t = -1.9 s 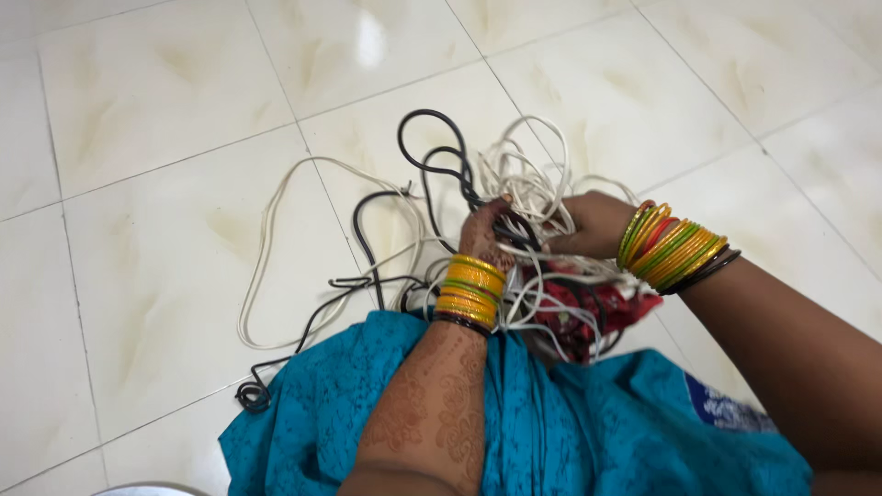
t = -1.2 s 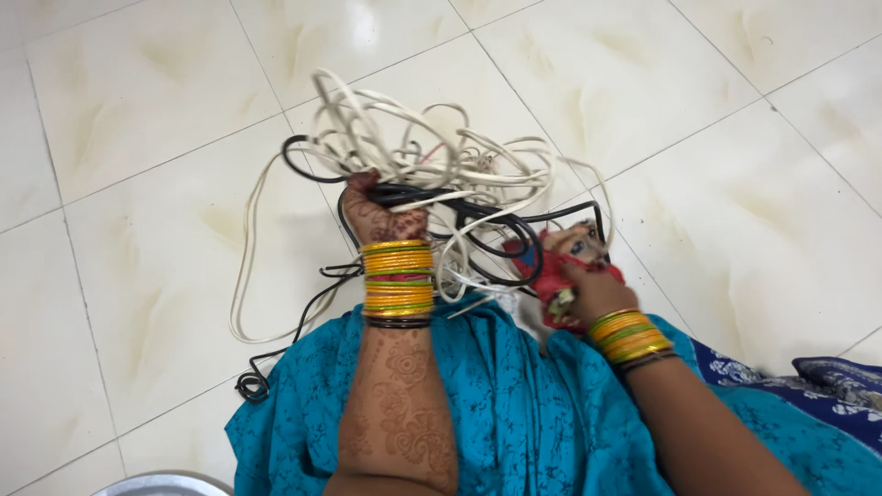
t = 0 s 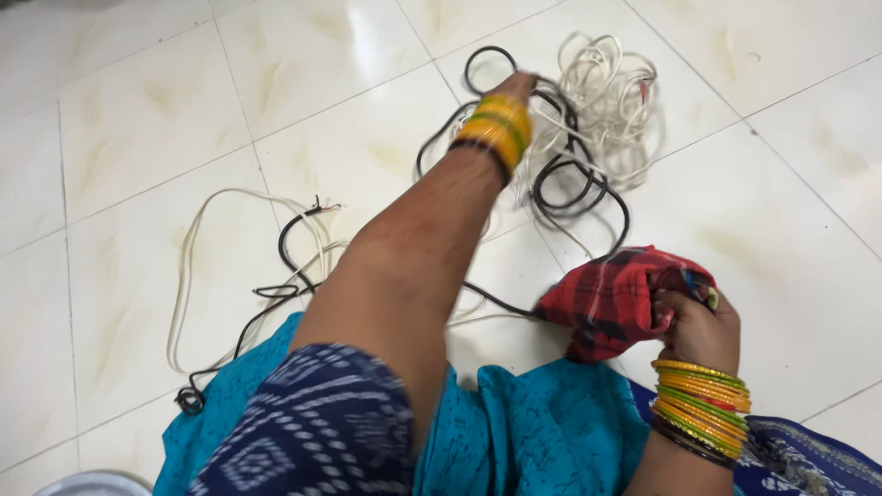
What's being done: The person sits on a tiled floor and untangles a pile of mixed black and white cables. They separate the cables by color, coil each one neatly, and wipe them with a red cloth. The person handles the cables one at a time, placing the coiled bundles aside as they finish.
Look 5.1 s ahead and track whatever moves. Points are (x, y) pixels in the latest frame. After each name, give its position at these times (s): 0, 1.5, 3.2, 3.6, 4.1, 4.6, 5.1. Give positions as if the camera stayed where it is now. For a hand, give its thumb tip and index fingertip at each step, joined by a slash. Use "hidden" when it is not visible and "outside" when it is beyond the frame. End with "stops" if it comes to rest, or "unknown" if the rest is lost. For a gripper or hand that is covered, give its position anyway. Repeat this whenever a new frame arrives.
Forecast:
red checked cloth: (620, 296) (565, 286) (585, 298) (444, 287) (654, 237) (718, 296) (498, 251)
thin white USB cable: hidden (522, 143) (522, 143) (522, 143) (522, 143) (522, 143) (480, 112)
thick black cable: (558, 158) (562, 155) (548, 133) (537, 134) (537, 134) (533, 131) (481, 76)
bundled cream cable: (606, 103) (629, 79) stops
long looped cream cable: (241, 269) (301, 254) (349, 175) (324, 136) (313, 153) (313, 153) (266, 141)
thin coiled black cable: (192, 398) (449, 305) hidden hidden (407, 195) (407, 195) (367, 132)
left hand: (539, 85)/(538, 100) (369, 164)/(361, 148) (402, 92)/(365, 45) (464, 156)/(409, 92) (480, 267)/(475, 219) (543, 250)/(541, 232) (481, 73)/(466, 64)
right hand: (664, 294)/(667, 283) (610, 268)/(607, 267) (594, 277)/(639, 243) (444, 367)/(427, 320) (653, 268)/(658, 267) (773, 292)/(762, 272) (469, 313)/(455, 262)

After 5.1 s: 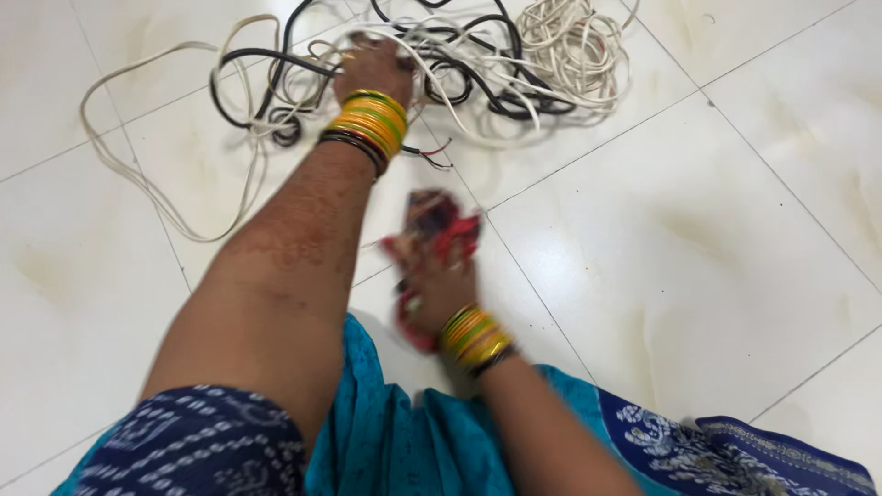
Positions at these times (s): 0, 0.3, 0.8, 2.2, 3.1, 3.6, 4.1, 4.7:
red checked cloth: (433, 248) (813, 277) (460, 307) (491, 297) stops
thin white USB cable: (406, 106) (393, 93) (415, 91) (415, 91) (471, 126) (496, 228) (482, 287) (458, 232)
thick black cable: (413, 69) (400, 79) (390, 111) stops
thin coiled black cable: (285, 128) (278, 130) (310, 113) (310, 113) (287, 150) (414, 218) (548, 279) (522, 262)
left hand: (411, 65)/(395, 56) (386, 132)/(381, 121) (485, 209)/(472, 197) (409, 203)/(406, 180) (436, 209)/(429, 204) (450, 237)/(441, 220) (473, 267)/(490, 257) (367, 183)/(386, 192)
right hand: (412, 311)/(395, 260) (694, 240)/(744, 211) (449, 353)/(440, 326) (461, 279)/(463, 247) (543, 160)/(536, 149) (547, 190)/(544, 176) (535, 279)/(535, 267) (570, 246)/(560, 244)

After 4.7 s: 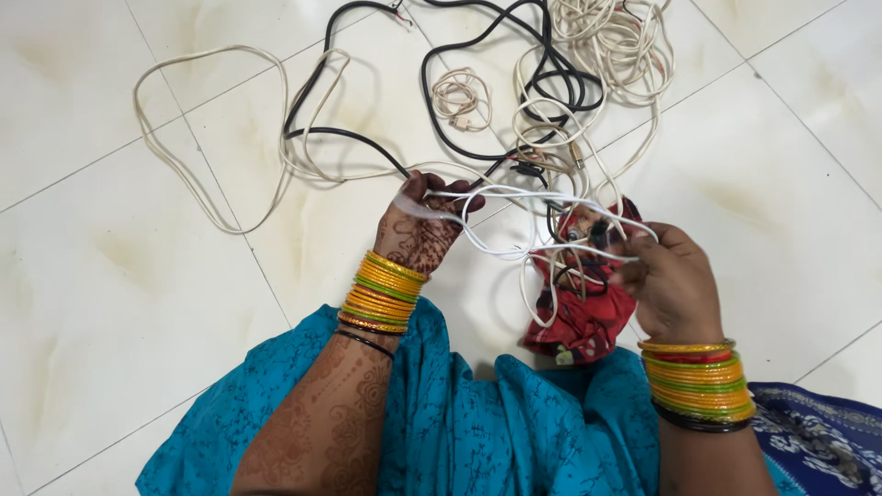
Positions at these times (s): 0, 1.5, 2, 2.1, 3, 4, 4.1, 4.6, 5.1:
thin white USB cable: (517, 223) (533, 272) (550, 283) (548, 286) (502, 294) (516, 294) (517, 294) (513, 300) (461, 309)
left hand: (415, 175)/(436, 184) (519, 228)/(533, 227) (544, 260)/(565, 256) (548, 261)/(566, 259) (575, 342)/(576, 330) (591, 352)/(600, 339) (589, 350)/(594, 340) (568, 362)/(576, 356) (545, 306)/(549, 290)
right hand: (640, 233)/(627, 230) (546, 263)/(547, 246) (574, 265)/(572, 242) (575, 265)/(571, 242) (567, 265)/(568, 257) (544, 262)/(553, 220) (556, 245)/(569, 201) (346, 416)/(344, 388) (484, 275)/(444, 268)

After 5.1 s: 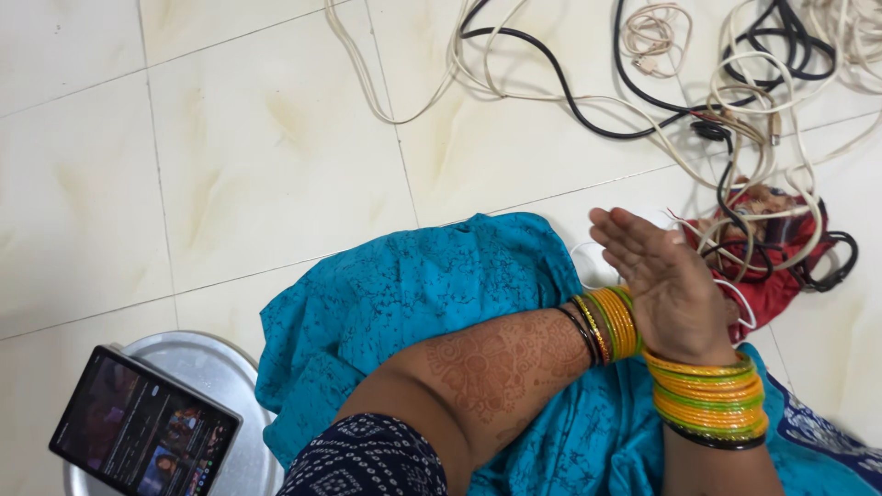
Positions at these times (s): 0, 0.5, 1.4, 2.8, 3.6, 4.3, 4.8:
thin white USB cable: (593, 265) (593, 257) (716, 227) (728, 294) (755, 264) (743, 237) (843, 223)
left hand: (693, 286)/(700, 271) (662, 249)/(656, 223) (688, 183)/(704, 169) (667, 240)/(667, 200) (656, 185)/(667, 181) (676, 275)/(704, 263) (684, 283)/(717, 242)
right hand: (676, 233)/(613, 216) (689, 229)/(654, 201) (763, 237)/(772, 222) (866, 312)/(853, 302) outside outside outside

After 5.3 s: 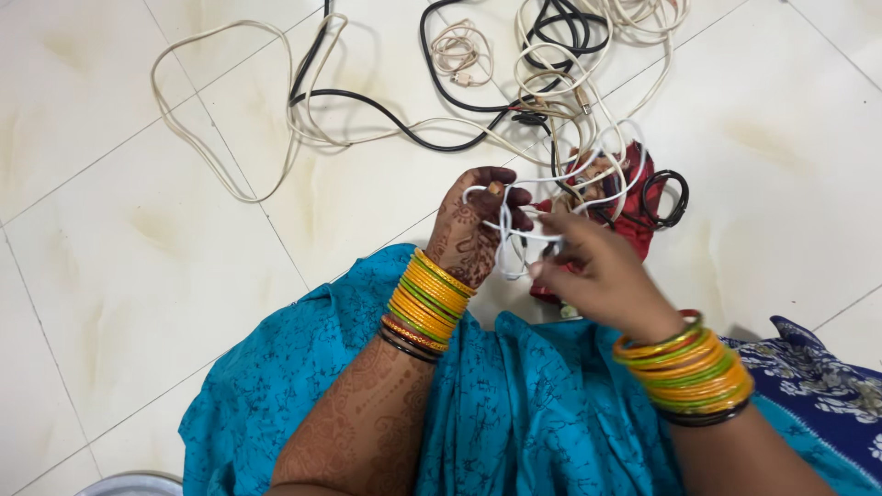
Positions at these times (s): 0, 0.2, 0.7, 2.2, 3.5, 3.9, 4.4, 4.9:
thin white USB cable: (517, 227) (519, 233) (534, 233) (531, 272) (525, 198) (583, 184) (581, 218) (541, 192)
left hand: (492, 186)/(507, 178) (497, 186)/(509, 181) (502, 189)/(514, 184) (529, 217)/(552, 202) (501, 207)/(503, 174) (486, 210)/(480, 202) (527, 236)/(518, 238) (321, 148)/(339, 155)
right hand: (541, 271)/(542, 224) (542, 251)/(539, 239) (583, 222)/(584, 213) (547, 241)/(549, 207) (520, 260)/(553, 185) (669, 170)/(681, 160) (595, 196)/(624, 167) (596, 214)/(596, 199)

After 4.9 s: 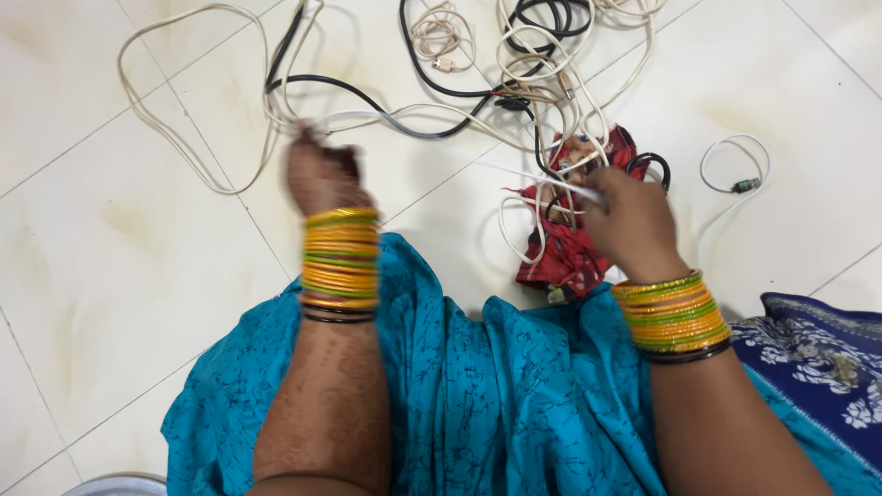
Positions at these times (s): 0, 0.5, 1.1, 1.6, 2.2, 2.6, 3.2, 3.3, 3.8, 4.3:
thin white USB cable: (531, 176) (500, 211) (459, 159) (503, 204) (391, 134) (464, 162) (547, 194) (572, 185) (528, 205) (517, 208)
left hand: (302, 132)/(322, 139) (486, 173)/(492, 153) (245, 139)/(258, 151) (544, 224)/(548, 191) (300, 120)/(310, 130) (470, 172)/(470, 173) (453, 153)/(454, 143) (426, 142)/(427, 134) (495, 214)/(518, 185) (419, 149)/(423, 126)
right hand: (587, 199)/(587, 183) (529, 229)/(531, 224) (652, 169)/(654, 160) (529, 220)/(532, 205) (619, 167)/(625, 165) (544, 197)/(566, 158) (626, 150)/(646, 140) (704, 145)/(745, 110) (536, 220)/(554, 153) (562, 228)/(558, 209)

